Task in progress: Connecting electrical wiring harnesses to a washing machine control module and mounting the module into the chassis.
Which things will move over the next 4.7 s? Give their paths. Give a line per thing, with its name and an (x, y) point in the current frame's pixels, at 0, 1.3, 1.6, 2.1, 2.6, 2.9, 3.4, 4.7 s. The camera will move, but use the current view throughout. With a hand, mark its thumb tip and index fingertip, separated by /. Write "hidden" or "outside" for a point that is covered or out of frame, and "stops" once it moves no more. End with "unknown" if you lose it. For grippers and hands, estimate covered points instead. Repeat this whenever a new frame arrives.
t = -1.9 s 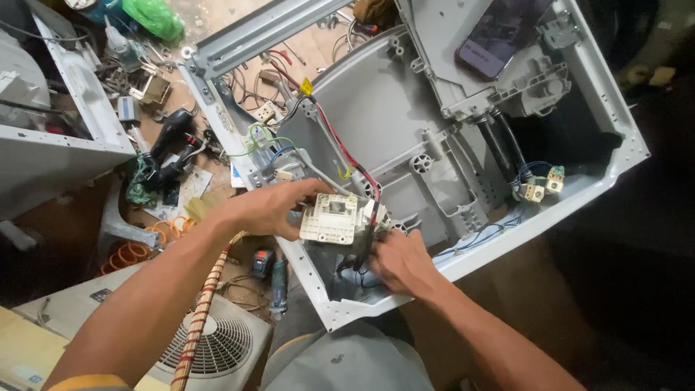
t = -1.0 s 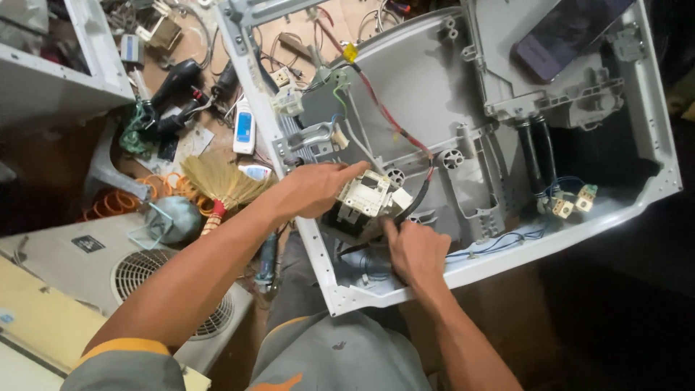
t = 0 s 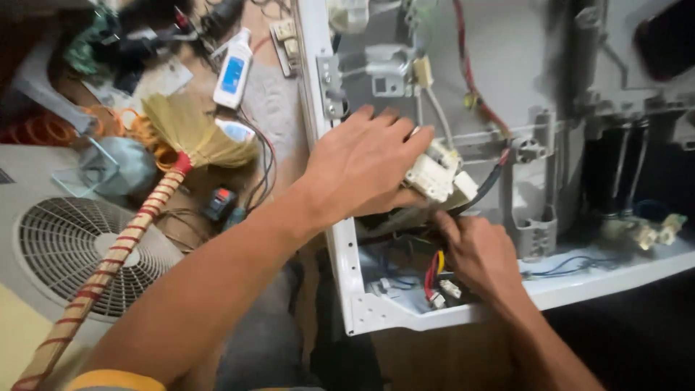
cream plastic control module: (426, 179) (404, 171) (398, 168) (402, 176) (407, 184) (416, 188) (407, 185) (403, 180)
red wiring harness with black sleeve and white connectors: (476, 198) (469, 194) (466, 191) (437, 196) (453, 200) (452, 206) (456, 195) (456, 199)
left hand: (422, 205)/(418, 143) (436, 199)/(464, 163) (436, 194)/(442, 181) (429, 193)/(425, 160) (427, 203)/(494, 164) (415, 211)/(452, 182) (414, 220)/(440, 188) (422, 227)/(440, 197)
right hand: (433, 211)/(453, 250) (419, 239)/(431, 239) (421, 241)/(436, 230) (413, 228)/(437, 246) (427, 220)/(430, 237) (431, 214)/(454, 244) (449, 204)/(432, 197) (443, 215)/(431, 215)

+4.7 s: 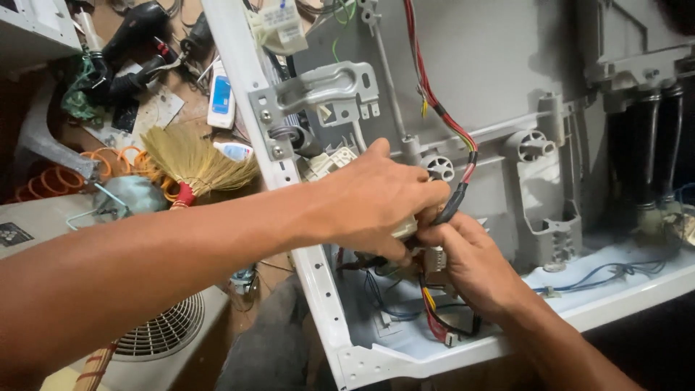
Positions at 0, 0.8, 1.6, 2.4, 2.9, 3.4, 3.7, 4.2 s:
cream plastic control module: (375, 204) (377, 205) (381, 212) (386, 213) (397, 207) (399, 192) (405, 191) (414, 192)
red wiring harness with black sleeve and white connectors: (443, 215) (445, 216) (417, 236) (411, 238) (412, 240) (407, 197) (405, 192) (410, 214)
left hand: (404, 256)/(419, 220) (405, 238)/(417, 219) (451, 214)/(424, 171) (453, 204)/(433, 173) (453, 202)/(432, 168) (432, 286)/(426, 260) (435, 296)/(426, 262) (433, 273)/(449, 286)
right hand: (429, 236)/(417, 236) (427, 226)/(423, 224) (409, 282)/(426, 269) (437, 278)/(459, 206) (414, 247)/(419, 201) (420, 222)/(420, 208) (438, 204)/(429, 200) (452, 199)/(436, 208)

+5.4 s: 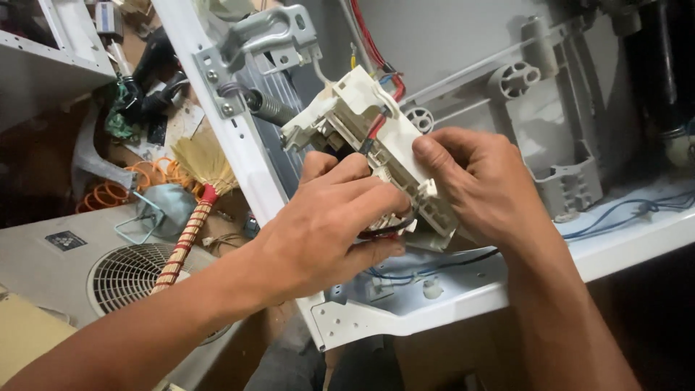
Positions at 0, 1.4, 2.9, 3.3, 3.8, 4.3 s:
red wiring harness with black sleeve and white connectors: (365, 148) (354, 161) (364, 165) (357, 169) stops
left hand: (403, 248)/(394, 218) (352, 219)/(343, 190) (415, 211)/(412, 238) (414, 248)/(421, 251) (458, 255)/(439, 268) (410, 249)/(431, 238)

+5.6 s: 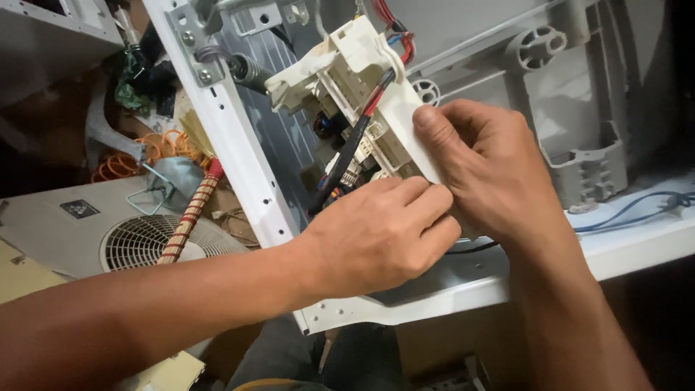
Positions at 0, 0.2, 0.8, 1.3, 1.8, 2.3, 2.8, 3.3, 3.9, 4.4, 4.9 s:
cream plastic control module: (369, 114) (368, 113) (363, 127) (374, 126) (370, 122) (372, 128) (368, 131) (369, 131) (365, 130) (364, 127) (362, 125)
red wiring harness with black sleeve and white connectors: (347, 152) (347, 152) (344, 157) (348, 155) (345, 149) (340, 149) (334, 152) (331, 147) (335, 145) (334, 141) (333, 138)
left hand: (434, 210)/(420, 235) (429, 205)/(418, 232) (447, 222)/(427, 232) (450, 218)/(432, 228) (441, 222)/(438, 229) (386, 252)/(408, 205) (401, 260)/(397, 228) (366, 211)/(384, 205) (395, 184)/(391, 206) (388, 177)/(385, 200) (381, 169)/(381, 206)
right hand: (418, 106)/(420, 151) (417, 104)/(425, 153) (416, 114)/(429, 165) (422, 126)/(418, 165) (416, 120)/(420, 160) (414, 119)/(408, 140) (409, 124)/(406, 148) (410, 122)/(407, 154) (405, 126)/(406, 157) (404, 127)/(404, 151) (401, 131)/(401, 150)

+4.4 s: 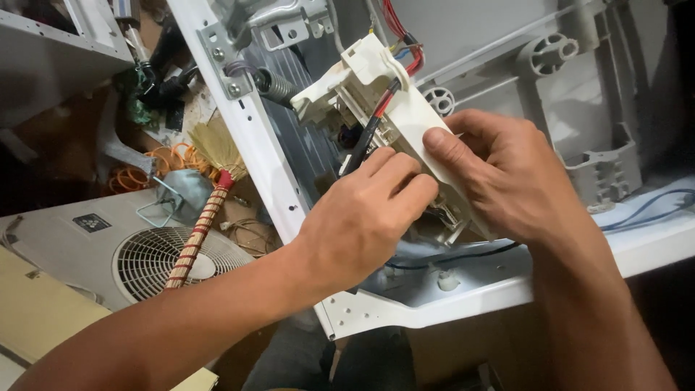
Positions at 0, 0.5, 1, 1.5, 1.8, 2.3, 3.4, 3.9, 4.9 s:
red wiring harness with black sleeve and white connectors: (362, 147) (360, 143) (363, 144) (366, 144) (364, 143) (360, 146) (353, 134) (354, 121) (355, 134)
left hand: (414, 179)/(411, 202) (406, 172)/(409, 207) (415, 175)/(416, 205) (416, 191)/(409, 217) (410, 188)/(405, 215) (411, 197)/(424, 192) (393, 205)/(414, 185) (395, 220)/(407, 170) (400, 199)/(414, 190)
right hand: (427, 131)/(425, 155) (424, 135)/(422, 154) (428, 132)/(425, 149) (429, 135)/(425, 143) stops

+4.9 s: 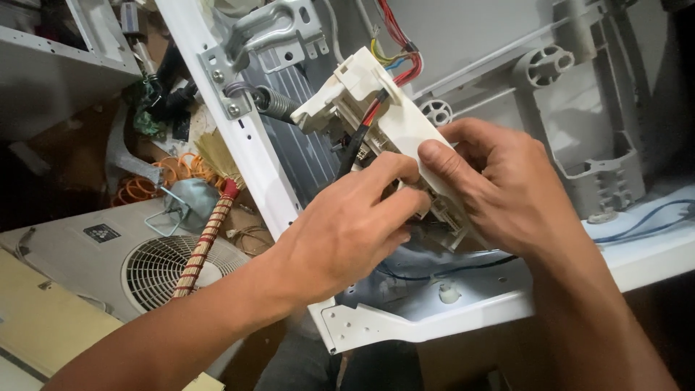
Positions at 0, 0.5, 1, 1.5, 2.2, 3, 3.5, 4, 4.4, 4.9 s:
cream plastic control module: (382, 143) (383, 147) (385, 144) (386, 142) (391, 147) (394, 149) (399, 148) (394, 157) stops
red wiring harness with black sleeve and white connectors: (351, 152) (361, 162) (367, 156) (377, 165) (389, 175) (399, 175) (403, 175) (385, 152) (376, 148) (380, 149)
left hand: (397, 215)/(410, 207) (437, 217)/(436, 217) (425, 192)/(420, 225) (466, 221)/(463, 221) (484, 232)/(479, 237) (482, 238)/(490, 231) (493, 242)/(498, 240) (430, 192)/(420, 227) (410, 194)/(412, 204) (446, 208)/(430, 221)
right hand: (424, 146)/(422, 155) (421, 150)/(421, 167) (421, 147)/(423, 165) (426, 147)/(422, 163) (427, 150)/(427, 171) (429, 149)/(428, 174) (433, 150)/(434, 180) (428, 152)/(431, 182) (424, 153)/(423, 176) (423, 150)/(423, 168)

